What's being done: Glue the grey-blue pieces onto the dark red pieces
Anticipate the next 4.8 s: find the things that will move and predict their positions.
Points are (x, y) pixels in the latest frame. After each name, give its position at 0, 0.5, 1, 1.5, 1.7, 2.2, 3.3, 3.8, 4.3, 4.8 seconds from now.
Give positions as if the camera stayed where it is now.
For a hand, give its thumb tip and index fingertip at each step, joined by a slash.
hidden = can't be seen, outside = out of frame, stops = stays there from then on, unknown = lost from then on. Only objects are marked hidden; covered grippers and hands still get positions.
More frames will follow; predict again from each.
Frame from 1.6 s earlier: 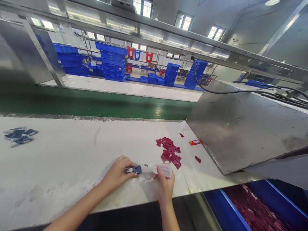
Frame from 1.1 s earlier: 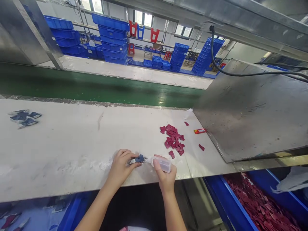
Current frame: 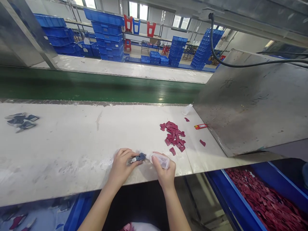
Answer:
translucent glue bottle: (161, 161) (162, 163) (164, 165) (164, 164) (162, 164) (161, 164) (156, 160) (160, 160) (172, 155) (149, 141)
right hand: (153, 157)/(152, 154) (155, 158)/(155, 155) (158, 161)/(156, 158) (157, 160)/(155, 158) (157, 160)/(155, 159) (154, 159)/(152, 158) (150, 156)/(147, 156) (155, 156)/(151, 158) (170, 151)/(168, 151) (149, 145)/(158, 138)

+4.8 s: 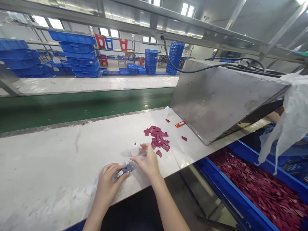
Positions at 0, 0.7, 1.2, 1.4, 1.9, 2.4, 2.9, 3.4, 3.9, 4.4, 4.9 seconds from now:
grey-blue piece: (127, 169) (126, 173) (132, 176) (134, 176) (137, 175) (138, 176) (140, 179) (139, 177) (134, 174) (135, 177) (129, 194)
dark red piece: (159, 153) (144, 168) (138, 174) (138, 175) (139, 174) (142, 171) (145, 176) (145, 175) (139, 175) (136, 177) (133, 185)
left hand: (129, 172)/(126, 168) (129, 174)/(125, 165) (135, 177)/(136, 166) (135, 177)/(137, 166) (137, 177)/(139, 167) (139, 177)/(139, 168) (142, 179)/(142, 167) (141, 177)/(138, 163) (135, 176)/(133, 165) (133, 176)/(123, 164) (129, 181)/(123, 166)
right hand: (135, 155)/(143, 145) (145, 164)/(148, 163) (141, 170)/(141, 171) (142, 170)/(141, 171) (144, 169)/(143, 172) (145, 173)/(143, 173) (150, 168)/(141, 166) (150, 169)/(142, 167) (142, 170)/(138, 167) (141, 170)/(135, 170) (133, 186)/(133, 182)

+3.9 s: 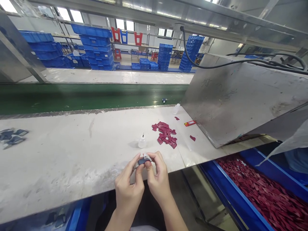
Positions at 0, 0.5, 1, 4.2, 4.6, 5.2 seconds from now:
translucent glue bottle: (142, 142) (142, 142) (142, 142) hidden (141, 151) (154, 164)
grey-blue piece: (143, 160) (145, 160) (143, 173) hidden (6, 183) (6, 183)
dark red piece: (145, 163) (144, 163) (143, 169) hidden (5, 181) (5, 181)
grey-blue piece: (164, 101) (164, 101) (164, 101) (125, 112) (86, 156) (127, 157)
left hand: (141, 165)/(139, 154) (140, 164)/(130, 152) (136, 167)/(130, 154) (122, 112)/(125, 102) (94, 158)/(97, 151) (132, 160)/(129, 154)
right hand: (148, 160)/(144, 157) (147, 160)/(141, 159) (139, 173)/(140, 169) unknown

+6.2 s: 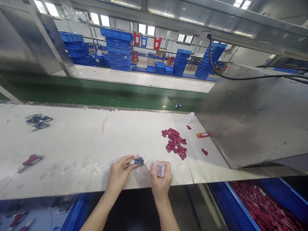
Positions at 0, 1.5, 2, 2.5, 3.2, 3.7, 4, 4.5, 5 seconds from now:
translucent glue bottle: (157, 169) (155, 169) (154, 167) (158, 170) (166, 164) (143, 144) stops
grey-blue piece: (178, 105) (178, 105) (178, 105) (178, 105) (178, 105) (178, 105) (140, 96) (144, 118) (136, 133)
left hand: (137, 163)/(135, 157) (137, 164)/(135, 157) (137, 164)/(136, 158) (137, 164)/(136, 158) (139, 165)/(139, 158) (135, 107)/(133, 105) (136, 103)/(134, 100) (139, 121)/(139, 118) (140, 166)/(143, 154)
right hand: (154, 164)/(156, 166) (152, 164)/(154, 167) (151, 164)/(153, 167) (157, 165)/(158, 171) (166, 160)/(166, 164) (142, 150)/(144, 141) (166, 147)/(165, 138) (177, 141)/(178, 142) (181, 140)/(180, 142)

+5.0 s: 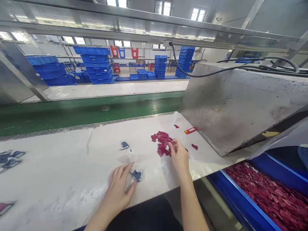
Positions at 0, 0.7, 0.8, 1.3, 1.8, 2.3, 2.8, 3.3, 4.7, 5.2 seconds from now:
grey-blue piece: (136, 175) (133, 173) (135, 174) (137, 175) (140, 175) (142, 179) (144, 179) (142, 178) (56, 192) hidden
dark red piece: (172, 144) (142, 167) (138, 171) (135, 180) (139, 180) (143, 184) (145, 186) (139, 184) (56, 189) hidden
left hand: (135, 181)/(136, 167) (134, 177)/(132, 172) (135, 179)/(133, 171) (136, 182)/(136, 174) (139, 184)/(139, 176) (141, 188)/(141, 178) (141, 190)/(142, 181) (141, 189)/(141, 178) (62, 193)/(61, 193) (118, 122)/(113, 119)
right hand: (171, 143)/(170, 144) (143, 167)/(146, 168) (141, 169)/(145, 167) (139, 175)/(140, 177) (142, 177)/(143, 181) (148, 176)/(142, 174) (147, 180)/(143, 176) (143, 175)/(140, 176) (134, 172)/(132, 166) (129, 173)/(130, 155)

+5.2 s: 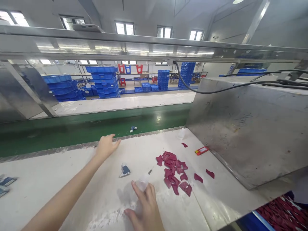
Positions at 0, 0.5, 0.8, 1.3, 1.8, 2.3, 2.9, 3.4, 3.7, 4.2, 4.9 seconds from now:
translucent glue bottle: (141, 188) (158, 205) (173, 219) outside outside outside outside outside outside outside outside
grey-blue piece: (133, 128) (130, 129) (128, 203) outside outside outside outside stops
left hand: (120, 140)/(115, 136) (130, 130)/(129, 129) (128, 191)/(132, 189) (134, 228)/(134, 222) (136, 226)/(136, 220) stops

